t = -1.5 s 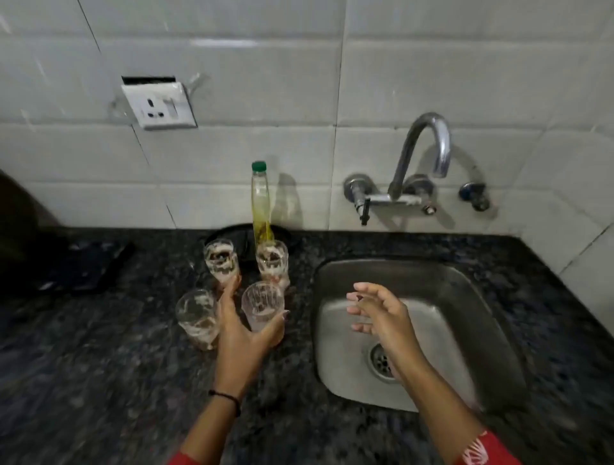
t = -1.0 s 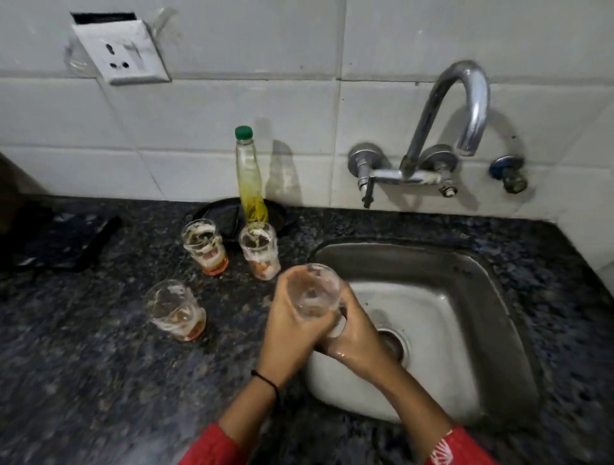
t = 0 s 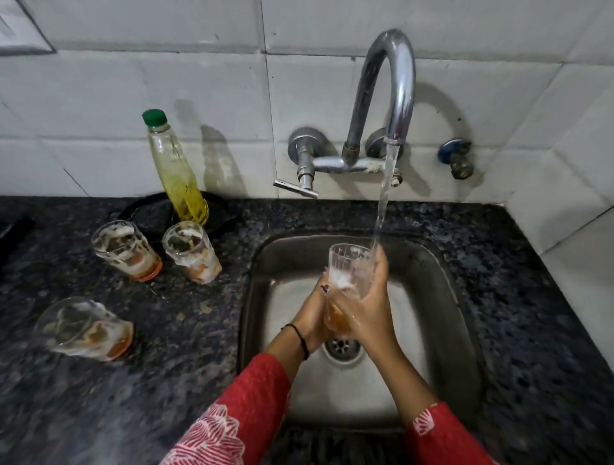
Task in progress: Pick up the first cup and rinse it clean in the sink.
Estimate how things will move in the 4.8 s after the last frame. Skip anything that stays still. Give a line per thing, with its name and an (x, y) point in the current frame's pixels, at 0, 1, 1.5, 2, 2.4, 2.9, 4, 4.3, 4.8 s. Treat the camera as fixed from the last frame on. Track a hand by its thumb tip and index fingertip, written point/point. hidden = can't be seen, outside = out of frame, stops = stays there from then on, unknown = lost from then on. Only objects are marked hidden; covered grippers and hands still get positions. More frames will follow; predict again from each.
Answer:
ribbed clear drinking glass: (345, 286) (342, 273) (340, 271) (351, 277) (351, 279) (347, 283) (355, 284) stops
left hand: (330, 272)/(360, 288) (327, 265)/(349, 271) (322, 256)/(346, 268) (334, 258)/(343, 269) (340, 262)/(350, 279) (341, 264)/(342, 281) (341, 267)/(349, 278) (340, 263)/(356, 277) (345, 260)/(357, 274)
right hand: (325, 291)/(368, 243) (345, 261)/(335, 266) (334, 281)/(323, 275) (334, 276)/(327, 277) (342, 287)/(332, 290) (339, 289)/(325, 291) (338, 290)/(328, 287) (340, 281)/(332, 282) (337, 290)/(326, 283)

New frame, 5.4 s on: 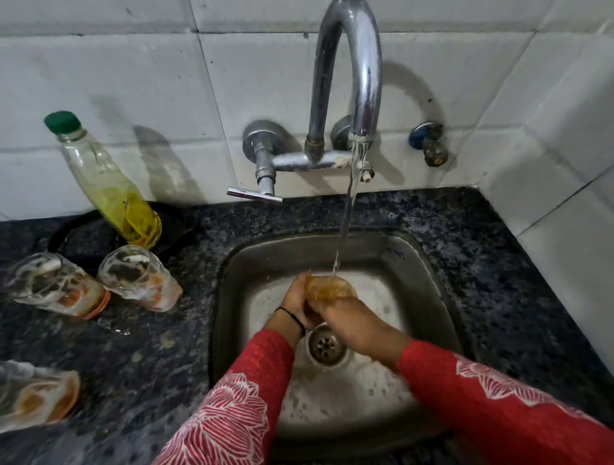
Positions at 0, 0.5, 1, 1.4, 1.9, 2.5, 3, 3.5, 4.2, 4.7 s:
ribbed clear drinking glass: (330, 291) (338, 297) (324, 286) (326, 276) (323, 294) (321, 279) (329, 292) (323, 301) (326, 292) (326, 276)
left hand: (310, 270)/(336, 287) (316, 266)/(312, 269) (305, 283)/(321, 276) (334, 304)/(327, 272) (337, 296)/(341, 276) (343, 297)/(312, 251) (346, 297)/(328, 269) (327, 284)/(347, 278) (331, 280)/(335, 270) (342, 311)/(325, 267)
right hand: (317, 301)/(308, 308) (369, 290)/(349, 293) (354, 258)/(347, 263) (341, 252)/(335, 256) (331, 247)/(326, 254) (311, 254)/(314, 270) (322, 248)/(325, 264) (330, 249)/(324, 262) (330, 242)/(326, 253) (311, 287)/(327, 246)

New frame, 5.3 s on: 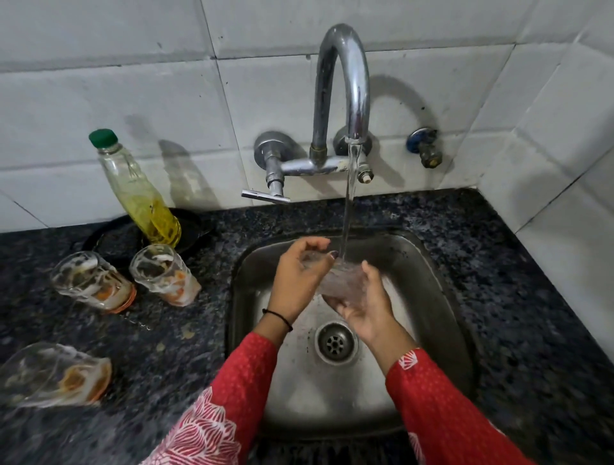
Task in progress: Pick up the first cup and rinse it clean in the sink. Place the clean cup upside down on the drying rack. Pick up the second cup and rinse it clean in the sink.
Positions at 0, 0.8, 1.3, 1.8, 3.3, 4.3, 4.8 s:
ribbed clear drinking glass: (336, 278) (329, 255) (315, 322) (272, 335) outside outside outside
wide clear drinking glass: (56, 375) (56, 375) (56, 375) (56, 375) (56, 375) (56, 375) (77, 374)
chrome tap handle: (266, 197) (270, 179) (276, 191) stops
left hand: (332, 255)/(329, 244) (274, 171)/(279, 175) (290, 304)/(291, 296) (267, 366)/(236, 325) outside outside (16, 387)/(46, 353)
right hand: (358, 262)/(336, 267) (315, 241)/(324, 208) (333, 297)/(323, 301) (302, 325)/(291, 336) outside (1, 349)/outside (51, 408)/(74, 349)

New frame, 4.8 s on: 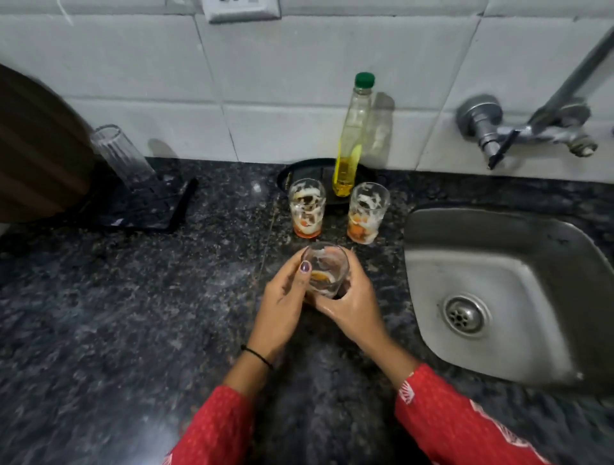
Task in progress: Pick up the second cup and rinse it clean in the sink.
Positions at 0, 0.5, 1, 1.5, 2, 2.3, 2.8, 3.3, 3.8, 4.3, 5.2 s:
wide clear drinking glass: (324, 271) (578, 244) (576, 235) (512, 252) (502, 253) (495, 263) (499, 245) (496, 250) (497, 257) (498, 255) (502, 250)
chrome tap handle: (504, 150) (501, 152) (471, 156) stops
left hand: (310, 264)/(315, 247) (542, 166)/(501, 153) (489, 158)/(503, 169) (495, 241)/(513, 243) (486, 228)/(500, 241) (467, 241)/(501, 252) (482, 218)/(501, 233) (491, 230)/(507, 243) (484, 228)/(504, 246) (484, 228)/(507, 249) (485, 229)/(514, 246)
right hand: (309, 291)/(324, 251) (556, 259)/(595, 219) (572, 242)/(603, 201) (540, 239)/(531, 243) (507, 258)/(490, 254) (493, 278)/(476, 270) (489, 244)/(476, 235) (491, 256)/(481, 254) (505, 267)/(492, 264) (509, 258)/(497, 262) (506, 263)/(491, 253)

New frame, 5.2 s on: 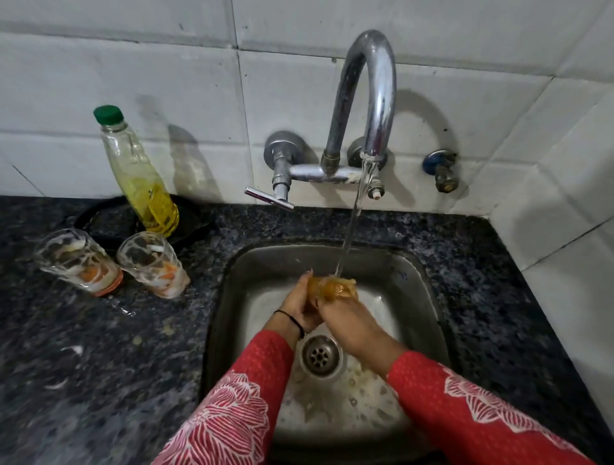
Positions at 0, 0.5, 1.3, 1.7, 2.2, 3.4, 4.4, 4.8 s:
wide clear drinking glass: (332, 290) (336, 297) (323, 291) (329, 290) (326, 287) (328, 280) (334, 280) (320, 301)
left hand: (313, 270)/(340, 287) (327, 264)/(323, 263) (337, 315)/(319, 273) (348, 298)/(333, 275) (339, 282)/(340, 268) (349, 306)/(328, 269) (341, 311)/(325, 267) (309, 282)/(312, 281)
right hand: (325, 309)/(317, 297) (361, 297)/(345, 298) (323, 267)/(322, 275) (322, 255)/(323, 268) (329, 249)/(330, 264) (321, 255)/(325, 275) (321, 281)/(331, 246) (332, 278)/(318, 283)

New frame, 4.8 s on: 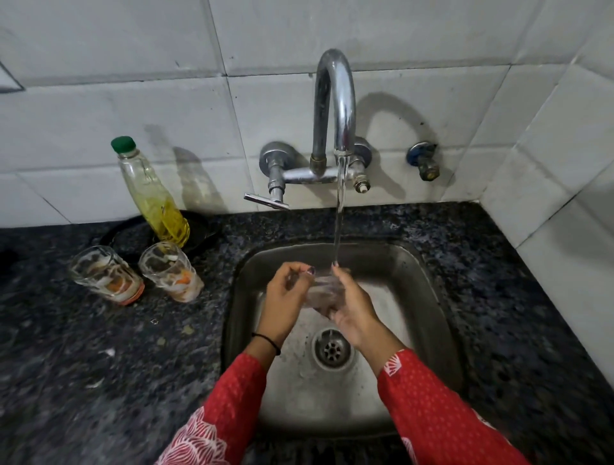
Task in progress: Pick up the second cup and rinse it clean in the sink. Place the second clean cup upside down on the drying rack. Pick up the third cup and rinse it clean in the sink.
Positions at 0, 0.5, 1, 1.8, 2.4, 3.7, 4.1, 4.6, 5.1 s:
wide clear drinking glass: (321, 290) (324, 261) (311, 271) (266, 326) outside outside outside stops
clear drinking glass with orange residue: (108, 275) (108, 275) (108, 275) (108, 275) (108, 275) (108, 275) (108, 275) (107, 272) (231, 326)
left hand: (309, 273)/(312, 271) (281, 211)/(280, 199) (295, 249)/(289, 227) (262, 341)/(236, 296) outside outside outside (119, 279)/(94, 254) (239, 352)/(223, 297)
right hand: (330, 268)/(319, 275) (315, 253)/(327, 221) (315, 252)/(326, 231) (297, 328)/(298, 308) outside outside outside (138, 323)/(114, 300) (204, 361)/(230, 299)

